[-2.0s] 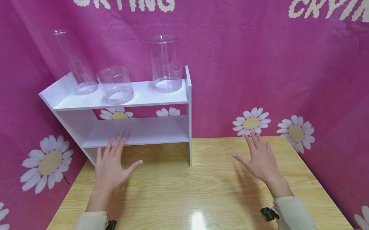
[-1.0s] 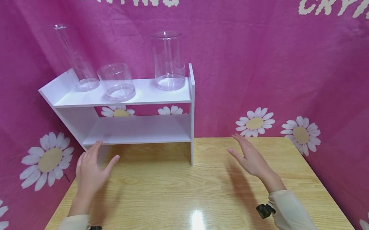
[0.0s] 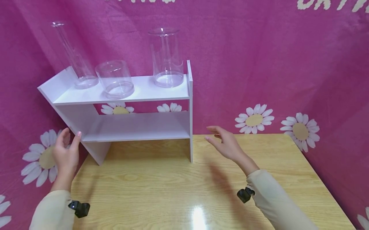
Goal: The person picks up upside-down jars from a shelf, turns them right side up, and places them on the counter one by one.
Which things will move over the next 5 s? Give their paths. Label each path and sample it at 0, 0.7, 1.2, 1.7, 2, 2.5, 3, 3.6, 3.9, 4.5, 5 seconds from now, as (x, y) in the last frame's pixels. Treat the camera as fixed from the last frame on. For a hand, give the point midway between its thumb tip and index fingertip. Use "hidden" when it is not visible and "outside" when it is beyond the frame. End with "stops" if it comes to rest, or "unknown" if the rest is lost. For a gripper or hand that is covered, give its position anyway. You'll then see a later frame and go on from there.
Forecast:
white two-tier shelf: (133, 114) (133, 114) (132, 114) (138, 114) (145, 114) (156, 114) (166, 114) (172, 113) (174, 114) (177, 114) (181, 114)
tall narrow clear jar: (74, 56) (74, 56) (74, 56) (79, 56) (85, 56) (97, 56) (109, 56) (117, 54) (119, 54) (122, 54) (127, 54)
short wide clear jar: (115, 80) (115, 80) (115, 80) (121, 80) (129, 80) (143, 80) (154, 80) (160, 79) (163, 79) (167, 79) (172, 79)
large wide clear jar: (167, 57) (167, 57) (167, 57) (172, 58) (179, 58) (194, 57) (204, 57) (211, 57) (214, 56) (217, 56) (222, 57)
left hand: (81, 129) (74, 121) (78, 124) (83, 126) (89, 127) (100, 127) (109, 126) (114, 125) (117, 124) (120, 123) (124, 123)
right hand: (207, 132) (196, 124) (194, 121) (198, 120) (205, 120) (217, 120) (227, 120) (232, 121) (235, 121) (238, 121) (242, 121)

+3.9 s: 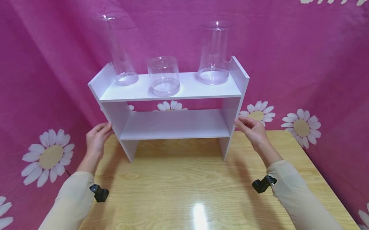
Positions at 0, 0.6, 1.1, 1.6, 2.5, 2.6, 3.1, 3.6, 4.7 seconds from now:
white two-tier shelf: (175, 112) (178, 112) (183, 112) (186, 112) (192, 110) (192, 110) (193, 110) stops
tall narrow clear jar: (118, 51) (122, 52) (127, 51) (131, 51) (139, 50) (139, 50) (140, 50) stops
short wide clear jar: (164, 77) (168, 76) (173, 77) (178, 76) (186, 75) (185, 74) (187, 74) (187, 75) (190, 74)
large wide clear jar: (215, 53) (218, 53) (224, 53) (229, 52) (235, 51) (235, 51) (237, 51) stops
left hand: (117, 123) (120, 122) (124, 122) (128, 122) (134, 121) (134, 121) (136, 119) stops
right hand: (236, 119) (239, 118) (244, 119) (249, 119) (253, 117) (253, 117) (255, 116) (254, 118) (257, 117)

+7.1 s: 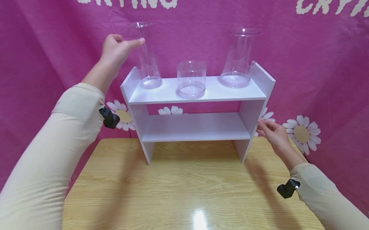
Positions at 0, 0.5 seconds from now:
left hand: (135, 41) (142, 30)

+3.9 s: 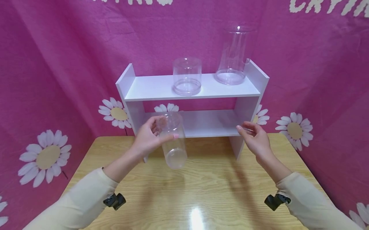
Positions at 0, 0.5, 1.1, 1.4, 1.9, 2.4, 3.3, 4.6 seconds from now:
tall narrow clear jar: (174, 140) (183, 150) (189, 152) (189, 153) (186, 158) (189, 160) (183, 164) (157, 163)
left hand: (174, 125) (182, 135) (186, 136) (184, 138) (179, 130) (188, 147) (189, 163) (161, 162)
right hand: (240, 125) (205, 153) (193, 162) (193, 164) (198, 165) (201, 162) (199, 163) (247, 139)

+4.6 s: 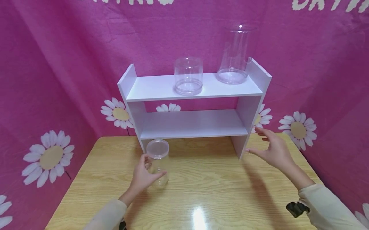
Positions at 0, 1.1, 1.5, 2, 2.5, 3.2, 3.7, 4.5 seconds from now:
tall narrow clear jar: (159, 163) (151, 166) stops
left hand: (163, 162) (154, 163) (149, 156) (148, 134) (164, 111) (179, 84) (184, 72) (190, 70)
right hand: (250, 138) (254, 119) (252, 119) (252, 120) (251, 120) (253, 122) stops

